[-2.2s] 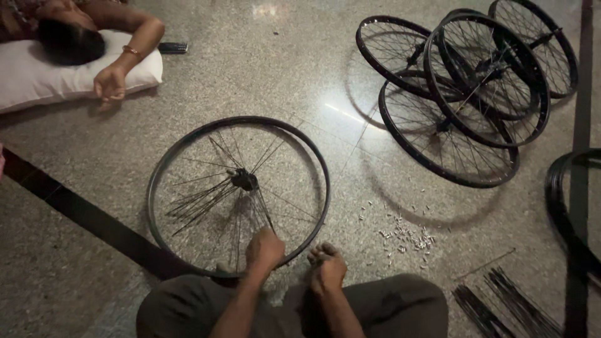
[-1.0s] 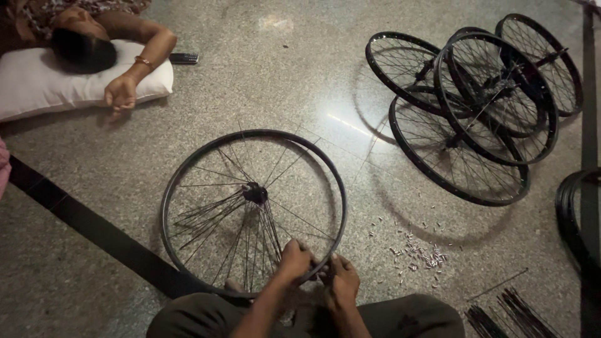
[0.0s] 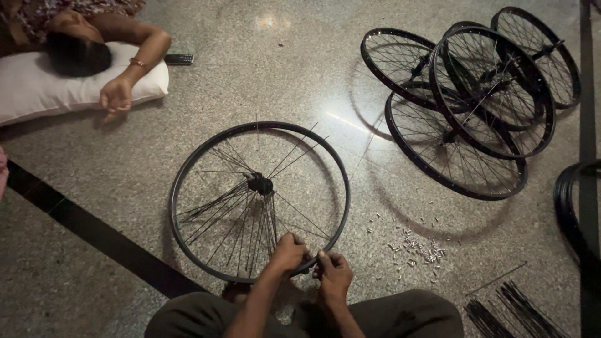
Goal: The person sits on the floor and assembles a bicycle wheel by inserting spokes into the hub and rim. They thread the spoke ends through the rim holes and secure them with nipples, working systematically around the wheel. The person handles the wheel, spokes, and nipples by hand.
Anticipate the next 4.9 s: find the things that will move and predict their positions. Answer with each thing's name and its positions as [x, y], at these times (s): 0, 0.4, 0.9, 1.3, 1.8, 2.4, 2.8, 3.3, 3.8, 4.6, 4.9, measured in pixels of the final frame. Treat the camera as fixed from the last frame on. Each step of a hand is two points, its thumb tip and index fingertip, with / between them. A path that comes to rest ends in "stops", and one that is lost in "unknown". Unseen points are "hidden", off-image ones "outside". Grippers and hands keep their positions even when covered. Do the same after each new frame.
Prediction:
left hand: [307, 247]/[302, 244] [298, 250]/[293, 247] [303, 248]/[299, 249] [304, 241]/[300, 241] [307, 243]/[302, 239] [311, 243]/[304, 240] [309, 243]/[306, 242] [310, 244]/[304, 243] [313, 244]/[304, 242] [308, 246]/[302, 242] [289, 241]/[285, 237]

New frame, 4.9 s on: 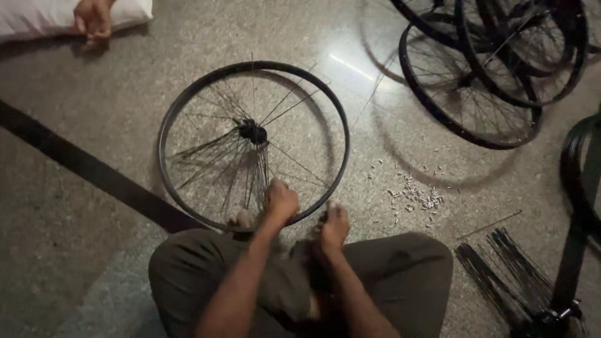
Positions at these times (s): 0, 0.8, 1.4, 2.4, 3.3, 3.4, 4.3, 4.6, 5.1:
partly laced bicycle wheel: [254, 145] [242, 141] [241, 143] [245, 148] [255, 148] [255, 147] [250, 151] stops
left hand: [290, 191]/[285, 187] [278, 159]/[275, 165] [266, 167]/[272, 169] [275, 179]/[272, 169] [281, 177]/[276, 168] [280, 179]/[276, 170] [284, 176]/[281, 171] [286, 178]/[282, 176] [289, 179]/[287, 176]
right hand: [334, 204]/[328, 209] [284, 134]/[293, 133] [275, 159]/[276, 161] [260, 113]/[262, 134] [260, 122]/[261, 130] [264, 123]/[262, 133] [328, 162]/[323, 164] [330, 156]/[321, 158] [273, 129]/[267, 136]

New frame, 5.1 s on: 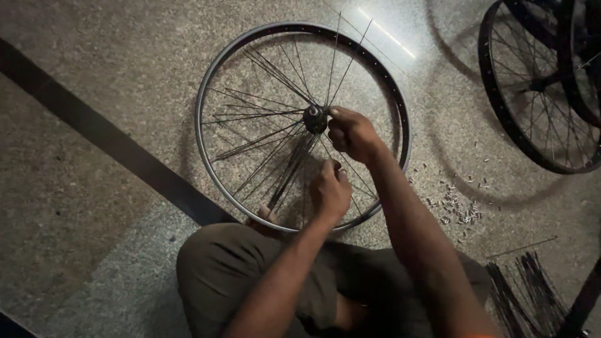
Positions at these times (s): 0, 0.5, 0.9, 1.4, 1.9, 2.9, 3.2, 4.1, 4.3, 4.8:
partly laced bicycle wheel: [303, 127] [307, 126] [305, 125] [310, 129] [306, 130] [312, 120] [316, 122] [310, 121] [311, 120] [317, 121]
left hand: [343, 171]/[339, 166] [343, 171]/[340, 166] [345, 172]/[339, 167] [343, 171]/[339, 170] [344, 168]/[341, 170] [347, 199]/[342, 198] [356, 202]/[350, 203] [361, 185]/[354, 184] stops
right hand: [336, 111]/[327, 117] [330, 102]/[331, 116] [331, 111]/[331, 122] [327, 131]/[325, 145] [354, 156]/[359, 166] [401, 200]/[398, 194] [395, 193]/[393, 187] [382, 200]/[379, 193] [374, 210]/[371, 204] [366, 212]/[367, 208]

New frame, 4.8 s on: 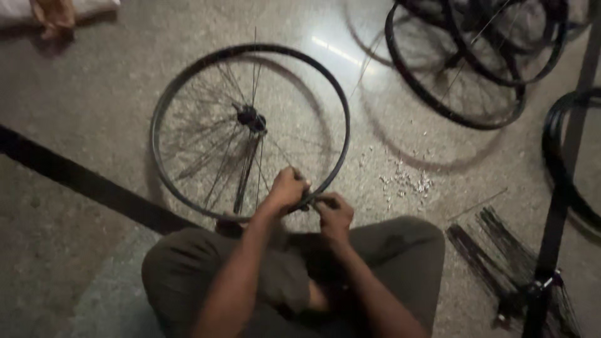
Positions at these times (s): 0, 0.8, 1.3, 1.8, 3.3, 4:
partly laced bicycle wheel: [251, 131] [256, 140] stops
left hand: [309, 181]/[303, 182] [314, 183]/[308, 184] [314, 182]/[305, 185] [311, 193]/[307, 195] [319, 189]/[314, 195] [305, 198]/[301, 194]
right hand: [316, 203]/[317, 200] [317, 204]/[319, 204] [315, 202]/[320, 198] [316, 202]/[317, 198] [324, 198]/[326, 195] [352, 182]/[351, 176]

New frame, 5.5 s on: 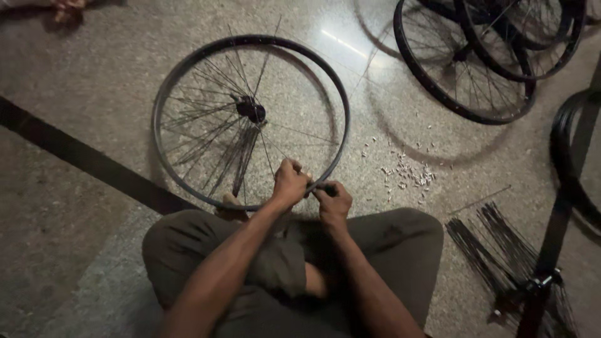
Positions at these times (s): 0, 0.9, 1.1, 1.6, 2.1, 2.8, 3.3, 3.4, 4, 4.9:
partly laced bicycle wheel: [251, 122] [256, 131] [255, 132] [253, 130] [254, 130] [254, 130] [257, 127] [257, 127] [256, 128] [262, 129]
left hand: [308, 176]/[298, 169] [311, 174]/[300, 168] [311, 175]/[300, 168] [314, 181]/[306, 179] [316, 178]/[311, 178] [316, 176]/[312, 180] [318, 174]/[313, 181] [318, 177]/[315, 180] [318, 176]/[312, 182] [326, 175]/[322, 179]
right hand: [317, 189]/[319, 186] [319, 191]/[320, 188] [320, 190]/[321, 187] [317, 190]/[320, 189] [316, 188]/[318, 186] [318, 189]/[318, 187] [322, 185]/[322, 183] [322, 185]/[322, 182] [324, 186]/[323, 181] [331, 186]/[332, 180]

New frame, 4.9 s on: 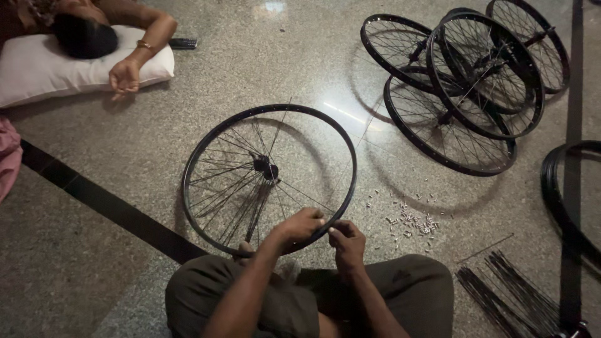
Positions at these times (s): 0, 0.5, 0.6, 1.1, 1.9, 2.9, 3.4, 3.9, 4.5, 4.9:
partly laced bicycle wheel: [269, 179] [270, 180] [270, 177] [261, 181] [251, 176] [247, 170] [246, 176] [264, 178] stops
left hand: [326, 220]/[323, 224] [325, 219]/[318, 226] [325, 221]/[321, 229] [303, 245]/[299, 245] [300, 194]/[303, 193] [269, 184]/[266, 181] [281, 186]/[277, 179] [310, 229]/[307, 233] [316, 220]/[315, 224] [319, 222]/[317, 227]
right hand: [331, 230]/[332, 225] [328, 231]/[330, 227] [329, 231]/[330, 227] [322, 240]/[323, 240] [277, 147]/[280, 148] [268, 146]/[271, 151] [310, 239]/[309, 240] [348, 226]/[341, 219] [330, 233]/[326, 229] [325, 236]/[323, 233]

